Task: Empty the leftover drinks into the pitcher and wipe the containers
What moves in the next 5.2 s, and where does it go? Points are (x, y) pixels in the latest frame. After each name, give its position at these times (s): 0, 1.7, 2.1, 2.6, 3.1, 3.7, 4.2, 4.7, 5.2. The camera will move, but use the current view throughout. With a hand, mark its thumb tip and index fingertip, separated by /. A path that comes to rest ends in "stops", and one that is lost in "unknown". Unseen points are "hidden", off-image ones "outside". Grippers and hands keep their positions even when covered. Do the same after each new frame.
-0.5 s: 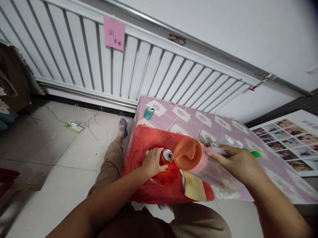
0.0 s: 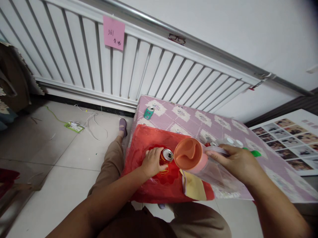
clear pitcher with orange lid: (205, 165) (205, 142) (198, 137) (197, 139) stops
yellow cloth: (194, 186) (194, 186) (194, 186) (194, 186) (190, 178) (196, 178) (179, 174) (175, 176) (174, 173)
right hand: (206, 151)/(210, 152) (231, 144)/(223, 152) (215, 143)/(208, 149) (214, 158)/(214, 155) (186, 176)/(189, 167) (194, 171)/(195, 159) (177, 166)/(177, 153) (175, 169)/(174, 157) (174, 170)/(173, 158)

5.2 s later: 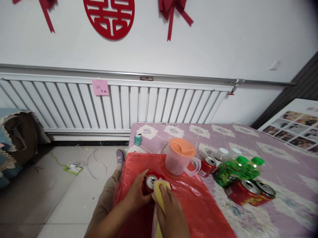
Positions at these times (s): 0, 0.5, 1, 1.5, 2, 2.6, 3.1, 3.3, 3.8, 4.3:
yellow cloth: (159, 205) (160, 204) (159, 206) (159, 207) (161, 208) (162, 210) (163, 211) (162, 211) (161, 212) (161, 216)
left hand: (153, 195)/(149, 172) (148, 197)/(151, 177) (153, 196)/(152, 179) (146, 197)/(150, 176) (146, 197)/(149, 175) (146, 197)/(150, 175) (146, 199)/(149, 176) (149, 197)/(148, 175) (147, 197)/(148, 174) (146, 198)/(149, 176)

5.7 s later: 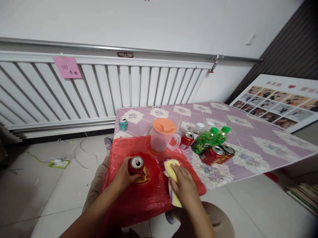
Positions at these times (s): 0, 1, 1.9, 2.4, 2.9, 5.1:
red drink can: (136, 167) (138, 164) (177, 168) (201, 155) (197, 152) (195, 149)
left hand: (139, 174)/(134, 159) (138, 173)/(137, 156) (146, 166)/(142, 152) (117, 162)/(117, 160) (118, 164)/(117, 163) (117, 160)/(117, 160)
right hand: (172, 178)/(170, 166) (168, 174)/(169, 165) (173, 178)/(178, 160) (194, 158)/(203, 153) (191, 155)/(201, 152) (193, 161)/(193, 165)

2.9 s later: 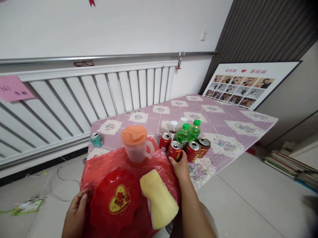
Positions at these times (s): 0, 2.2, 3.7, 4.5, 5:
teal drink can: (96, 139) (96, 139) hidden (92, 141) (101, 174)
right hand: (170, 156)/(180, 149) (171, 163)/(173, 167) stops

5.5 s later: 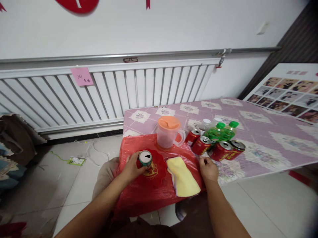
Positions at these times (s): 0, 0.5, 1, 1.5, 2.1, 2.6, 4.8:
clear pitcher with orange lid: (167, 132) (167, 132) (167, 132) (168, 132) (167, 127) (178, 127) hidden
right hand: (200, 157)/(199, 160) (200, 157)/(199, 161) (195, 154)/(195, 158) (181, 134)/(180, 136) (179, 119)/(180, 129) (196, 115)/(200, 127) unknown

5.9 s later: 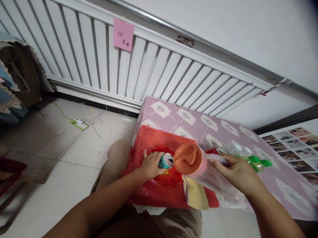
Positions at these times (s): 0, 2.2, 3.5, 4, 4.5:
clear pitcher with orange lid: (203, 170) (208, 171) (209, 172) stops
right hand: (209, 160)/(211, 163) (214, 161)/(216, 164) (215, 161)/(217, 164) (216, 162)/(219, 165) (216, 161)/(220, 165)

